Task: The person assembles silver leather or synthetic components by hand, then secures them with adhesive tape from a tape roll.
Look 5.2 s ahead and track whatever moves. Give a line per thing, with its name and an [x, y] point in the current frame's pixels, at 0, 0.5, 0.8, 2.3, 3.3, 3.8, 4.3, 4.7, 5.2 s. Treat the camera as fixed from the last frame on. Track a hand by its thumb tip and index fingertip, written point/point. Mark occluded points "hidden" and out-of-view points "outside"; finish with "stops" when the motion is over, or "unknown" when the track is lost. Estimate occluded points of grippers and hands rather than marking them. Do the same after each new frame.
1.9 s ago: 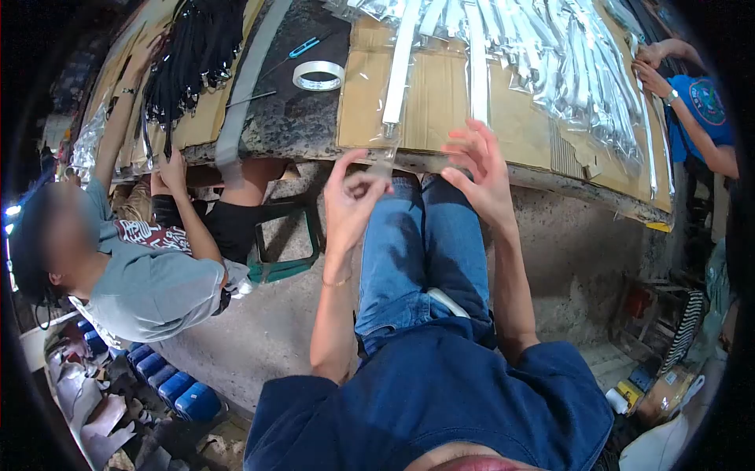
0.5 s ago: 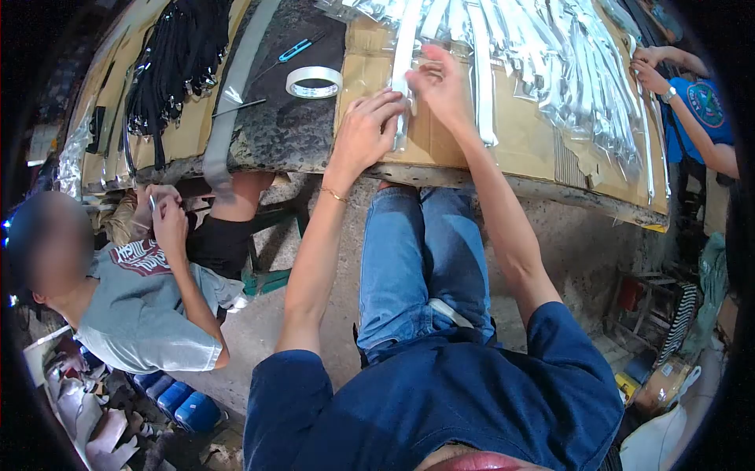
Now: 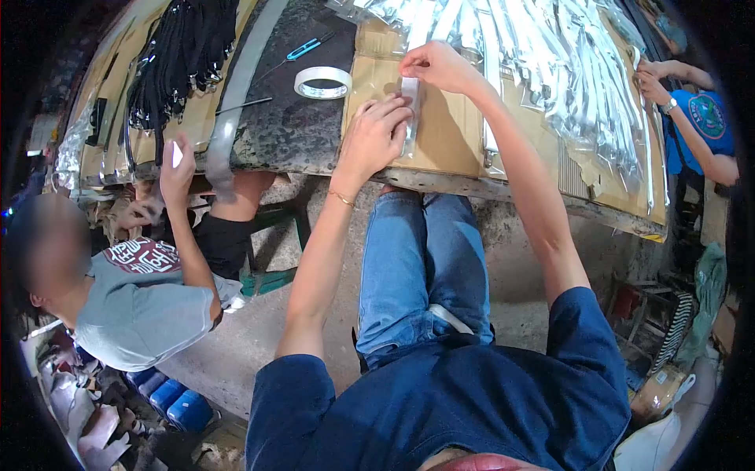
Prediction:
clear tape roll: [322, 82] [322, 82] [322, 82] [337, 243] [413, 210] hidden hidden hidden [286, 116]
white strap in plastic sleeves: [412, 77] [415, 52] [415, 54] [429, 121] stops
left hand: [402, 123]/[407, 114] [403, 122]/[408, 113] [403, 123]/[408, 114] [349, 287]/[330, 271] [420, 224]/[411, 216] [420, 220]/[416, 214] [399, 221]/[393, 213] [390, 221]/[385, 204] [343, 97]/[325, 98]
right hand: [407, 73]/[403, 70] [409, 83]/[409, 76] [414, 73]/[416, 62] [394, 233]/[370, 201] [441, 216]/[441, 221] [439, 211]/[440, 215] [441, 221]/[448, 213] [408, 206]/[421, 178] [371, 89]/[384, 61]

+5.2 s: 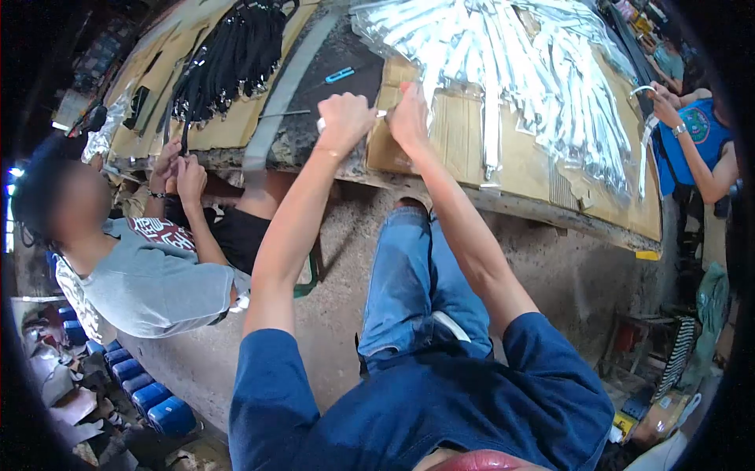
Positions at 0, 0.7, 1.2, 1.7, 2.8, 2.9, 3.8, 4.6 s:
clear tape roll: [324, 124] hidden hidden [361, 105] stops
white strap in plastic sleeves: [431, 73] [431, 73] [431, 73] [431, 73] [446, 100] [442, 99] [440, 107] [439, 110]
left hand: [372, 112]/[357, 112] [385, 108]/[373, 93] [388, 115]/[373, 91] [455, 220]/[443, 207] [499, 144]/[490, 146] [496, 146]/[486, 148] [499, 157]/[491, 146] [501, 156]/[491, 147]
right hand: [394, 109]/[405, 88] [425, 108]/[435, 94] [409, 111]/[414, 89] [534, 149]/[532, 147] [517, 139]/[539, 110] [507, 134]/[529, 108] [513, 129]/[515, 130] [507, 139]/[510, 135]

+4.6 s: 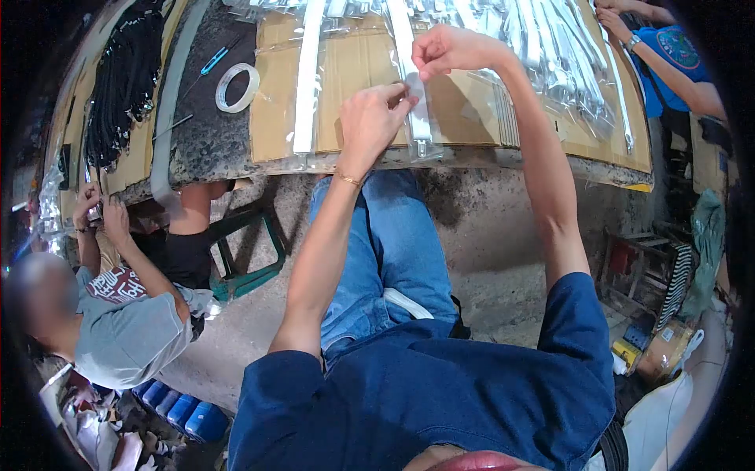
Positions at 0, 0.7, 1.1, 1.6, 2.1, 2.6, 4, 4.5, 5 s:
white strap in plastic sleeves: [308, 68] [305, 65] [301, 54] [294, 38] [298, 15] hidden hidden hidden outside
left hand: [416, 101]/[404, 90] [414, 101]/[403, 92] [413, 98]/[403, 90] [413, 98]/[408, 85] [409, 95]/[399, 75] unknown
right hand: [420, 75]/[424, 70] [416, 86]/[419, 77] [416, 82]/[417, 73] [415, 61]/[417, 50] outside unknown

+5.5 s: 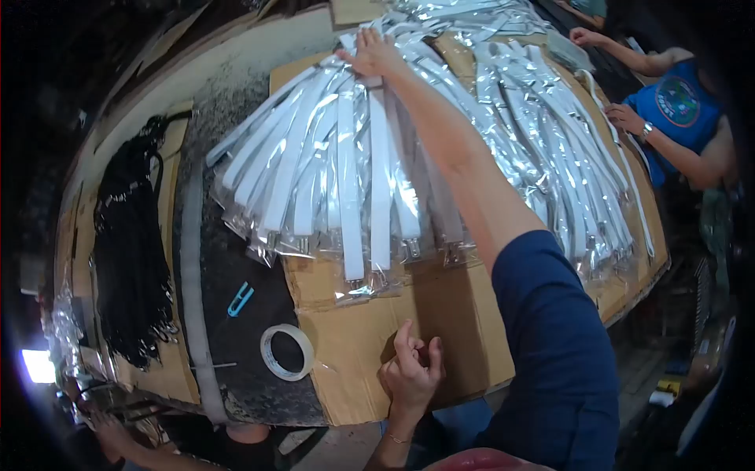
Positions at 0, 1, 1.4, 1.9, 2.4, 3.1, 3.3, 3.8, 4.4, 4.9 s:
white strap in plastic sleeves: hidden [504, 131] [527, 77] [702, 126] hidden hidden [679, 103] [537, 182] [359, 243] [367, 347]
left hand: [431, 339]/[407, 322] [429, 344]/[405, 323] [434, 343]/[410, 325] [597, 326]/[554, 245] [711, 331]/[678, 135] [622, 354]/[616, 292] [625, 339]/[613, 252] [552, 402]/[553, 349] [399, 385]/[369, 362] [302, 383]/[281, 364]
right hand: [336, 54]/[360, 30] [482, 61]/[485, 48] [559, 30]/[561, 19] unknown

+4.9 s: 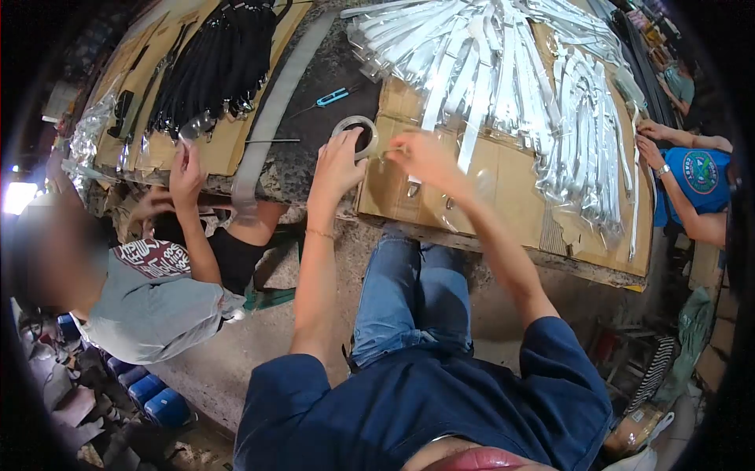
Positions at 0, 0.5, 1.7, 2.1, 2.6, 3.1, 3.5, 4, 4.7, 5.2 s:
clear tape roll: [355, 137] [336, 141] [374, 351] [378, 343] hidden hidden hidden hidden [334, 140] [363, 121]
left hand: [363, 154]/[357, 132] [358, 171]/[350, 166] [376, 352]/[379, 340] [393, 353]/[383, 342] [403, 294]/[391, 288] [412, 273]/[399, 269] [410, 265]/[409, 260] [399, 277]/[398, 267] [373, 140]/[364, 136] [423, 105]/[413, 94]
right hand: [398, 153]/[399, 144] [379, 162]/[375, 156] [397, 341]/[392, 338] [400, 331]/[399, 326] [422, 282]/[431, 273] [429, 267]/[439, 259] [429, 263]/[435, 258] [415, 284]/[445, 250] [394, 142]/[403, 107] [517, 180]/[541, 160]

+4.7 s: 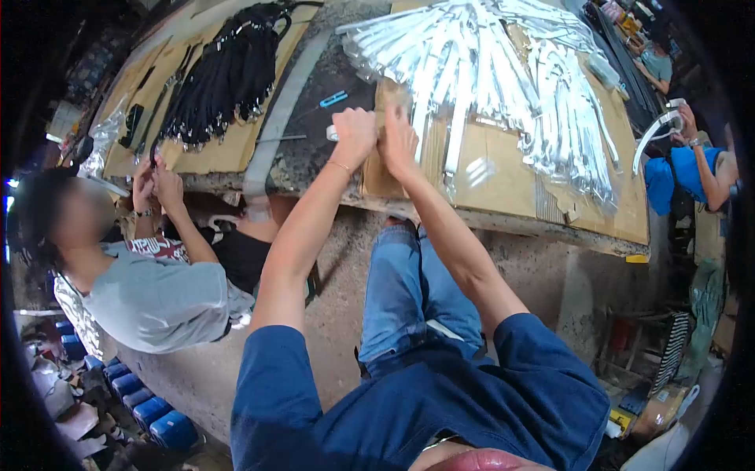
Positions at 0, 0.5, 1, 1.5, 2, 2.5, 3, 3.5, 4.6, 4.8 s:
clear tape roll: [337, 132] [365, 114] stops
white strap in plastic sleeves: [423, 106] [423, 106] [419, 99] [417, 75] [474, 20] [576, 232] [479, 330] [510, 279] [515, 237] [511, 235]
left hand: [372, 129]/[364, 126] [413, 94]/[404, 86] [462, 42]/[447, 35] [471, 30]/[466, 20] outside [692, 317]/[725, 220] [518, 415]/[531, 391] [556, 341]/[563, 298] [583, 281]/[581, 229] [573, 266]/[569, 229]
right hand: [391, 127]/[395, 95] [504, 151]/[522, 130] [503, 161]/[522, 141] [503, 161]/[523, 143] [538, 153]/[559, 142] [644, 367]/[686, 352] [510, 432]/[547, 427] [563, 352]/[582, 334] [569, 298]/[564, 279] [566, 288]/[561, 272]

